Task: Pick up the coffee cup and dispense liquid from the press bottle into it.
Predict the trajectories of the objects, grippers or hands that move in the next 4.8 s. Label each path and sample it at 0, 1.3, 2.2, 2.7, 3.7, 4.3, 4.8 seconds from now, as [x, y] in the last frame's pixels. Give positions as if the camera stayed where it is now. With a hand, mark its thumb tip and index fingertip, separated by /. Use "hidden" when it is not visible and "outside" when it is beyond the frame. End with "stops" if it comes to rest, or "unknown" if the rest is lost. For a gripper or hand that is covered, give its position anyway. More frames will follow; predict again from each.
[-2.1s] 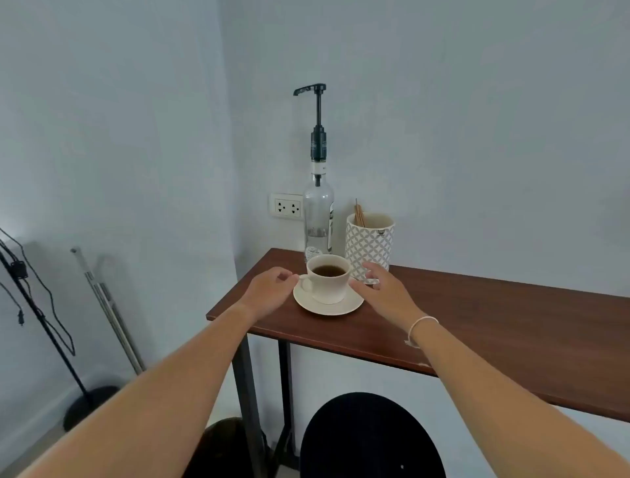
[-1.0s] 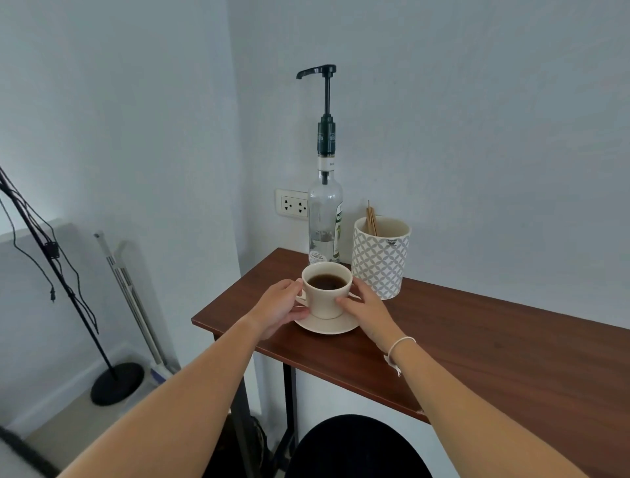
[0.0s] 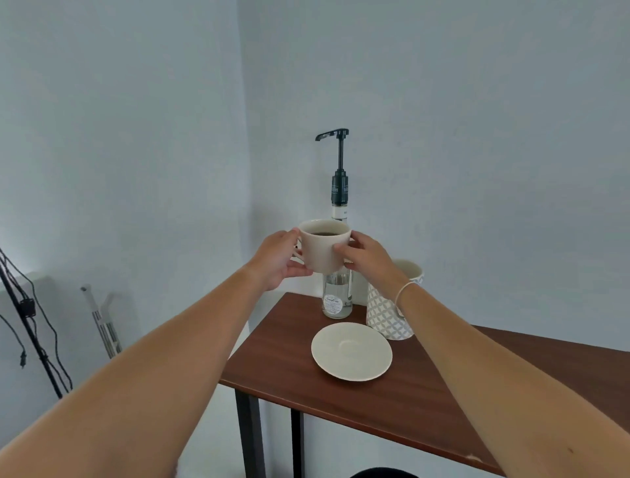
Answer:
cream coffee cup: [324, 245] [315, 169] stops
left hand: [299, 231]/[303, 239] [297, 160]/[292, 166] [296, 160]/[289, 166] stops
right hand: [333, 246]/[336, 232] [335, 128]/[332, 142] [335, 129]/[337, 142] [335, 134]/[338, 146] [335, 139]/[339, 151] [335, 135]/[336, 149] [335, 135]/[337, 146]

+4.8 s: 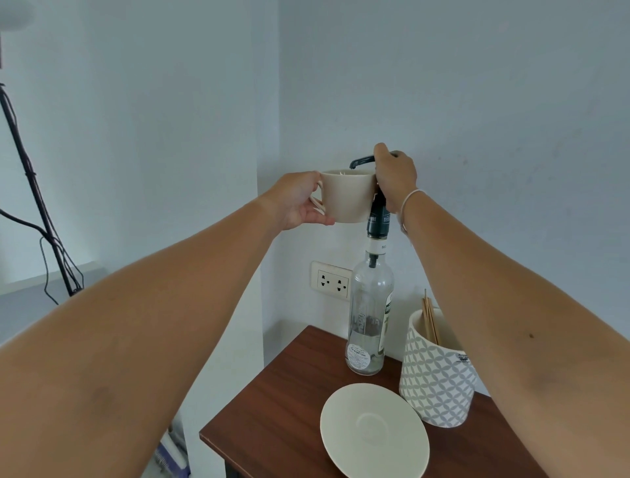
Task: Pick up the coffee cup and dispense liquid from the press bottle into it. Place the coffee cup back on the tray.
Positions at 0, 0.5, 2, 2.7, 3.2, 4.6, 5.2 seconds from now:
cream coffee cup: [348, 196] [347, 198] [347, 209] [350, 211] [348, 249] [377, 404] [374, 411]
left hand: [324, 184]/[317, 189] [323, 186]/[317, 191] [323, 195]/[316, 203] [327, 200]/[324, 202] [325, 239]/[316, 242] [346, 384]/[356, 391] [344, 393]/[354, 397]
right hand: [377, 150]/[379, 164] [378, 153]/[382, 167] [377, 150]/[375, 168] [379, 158]/[398, 188] [377, 249]/[387, 235] [386, 435]/[396, 390] [386, 448]/[397, 396]

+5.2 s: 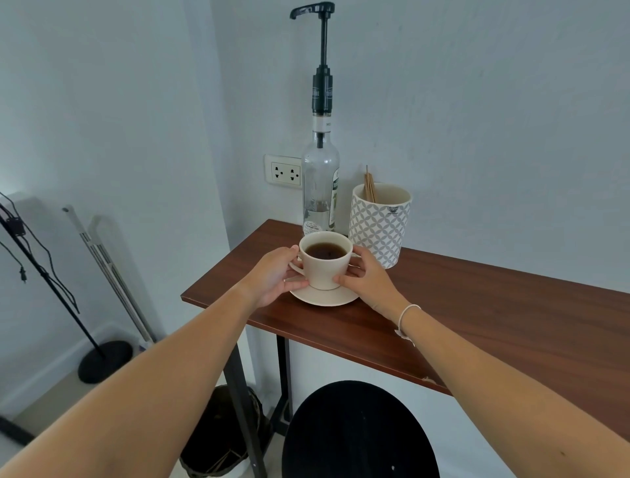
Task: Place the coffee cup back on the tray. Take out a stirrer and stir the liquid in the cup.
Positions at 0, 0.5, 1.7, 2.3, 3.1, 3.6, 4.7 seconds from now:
wooden stirrer: hidden hidden hidden [370, 178] [352, 160] [339, 207] [331, 217]
right hand: [334, 281]/[344, 250] [352, 260]/[354, 235] [370, 187]/[381, 194] [371, 188]/[379, 194] [361, 128]/[368, 102] [336, 177]/[330, 165] [332, 178]/[335, 179]

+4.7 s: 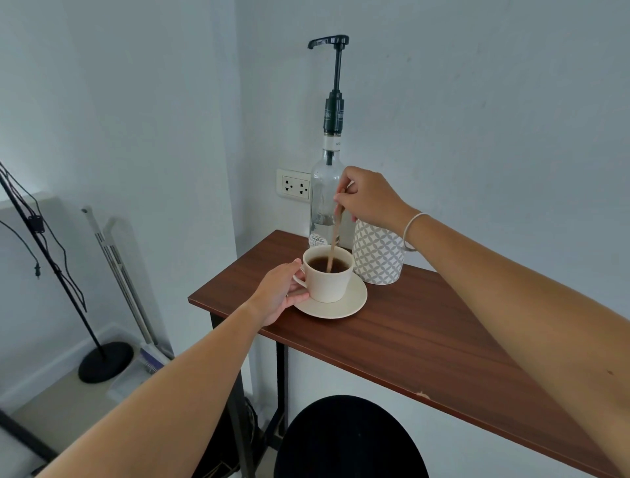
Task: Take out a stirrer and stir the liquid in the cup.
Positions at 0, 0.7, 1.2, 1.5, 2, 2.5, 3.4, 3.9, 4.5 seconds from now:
right hand: [339, 194]/[341, 195] [338, 199]/[338, 203] [330, 201]/[336, 202] [339, 202]/[337, 204] [327, 202]/[331, 204] [331, 199]/[331, 203] [339, 199]/[336, 204] [341, 198]/[338, 202] [362, 197]/[361, 198]

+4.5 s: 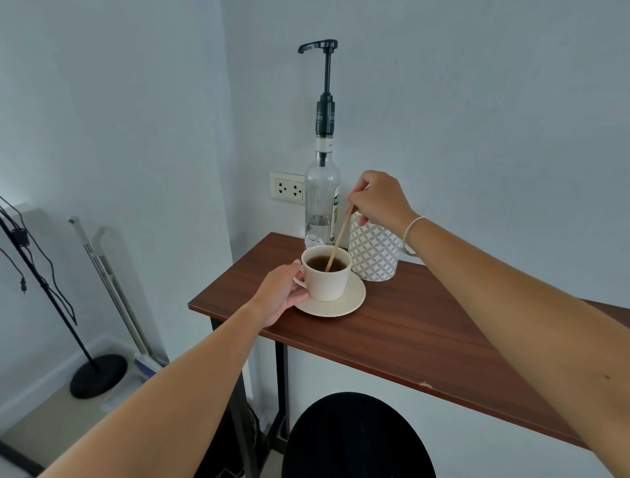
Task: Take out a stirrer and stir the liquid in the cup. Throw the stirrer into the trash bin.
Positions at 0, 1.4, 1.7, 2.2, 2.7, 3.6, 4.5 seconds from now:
wooden stirrer: [343, 232] [285, 226] [218, 241] [172, 277] [184, 323] [173, 356] hidden
left hand: [302, 265]/[305, 267] [188, 236]/[199, 236] [162, 228]/[176, 225] [180, 242]/[196, 225] [195, 244]/[219, 244] [196, 243]/[223, 250] [178, 242]/[195, 219]
right hand: [358, 197]/[357, 197] [335, 200]/[336, 200] [254, 211]/[254, 209] [193, 252]/[189, 256] [198, 301]/[198, 308] [196, 326]/[198, 331] [176, 220]/[186, 226]

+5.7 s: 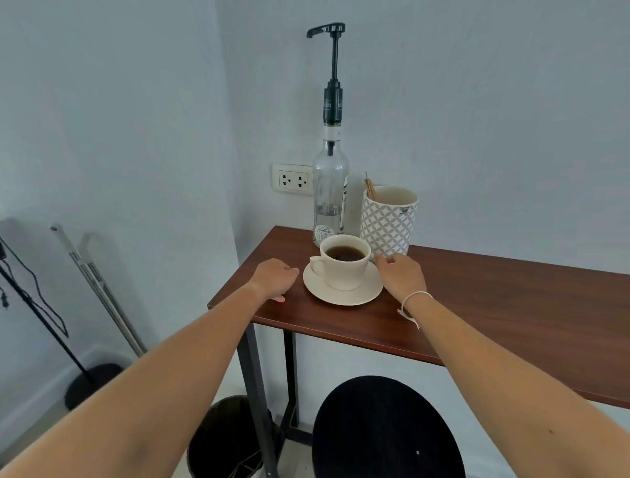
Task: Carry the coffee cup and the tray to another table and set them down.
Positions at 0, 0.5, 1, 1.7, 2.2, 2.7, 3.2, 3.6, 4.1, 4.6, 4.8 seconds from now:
cream coffee cup: [345, 262] [345, 262] [345, 260] [322, 263] [217, 287] outside hidden hidden hidden hidden hidden
cream saucer: [343, 283] [342, 284] [342, 283] [323, 287] [224, 311] outside hidden hidden hidden hidden hidden
left hand: [296, 267]/[294, 271] [320, 285]/[311, 280] [322, 288]/[315, 277] [300, 293]/[296, 280] [187, 329]/[188, 313] outside unknown
right hand: [380, 252]/[380, 268] [368, 276]/[376, 283] [365, 274]/[374, 278] [346, 276]/[353, 274] [252, 300]/[256, 300] outside unknown

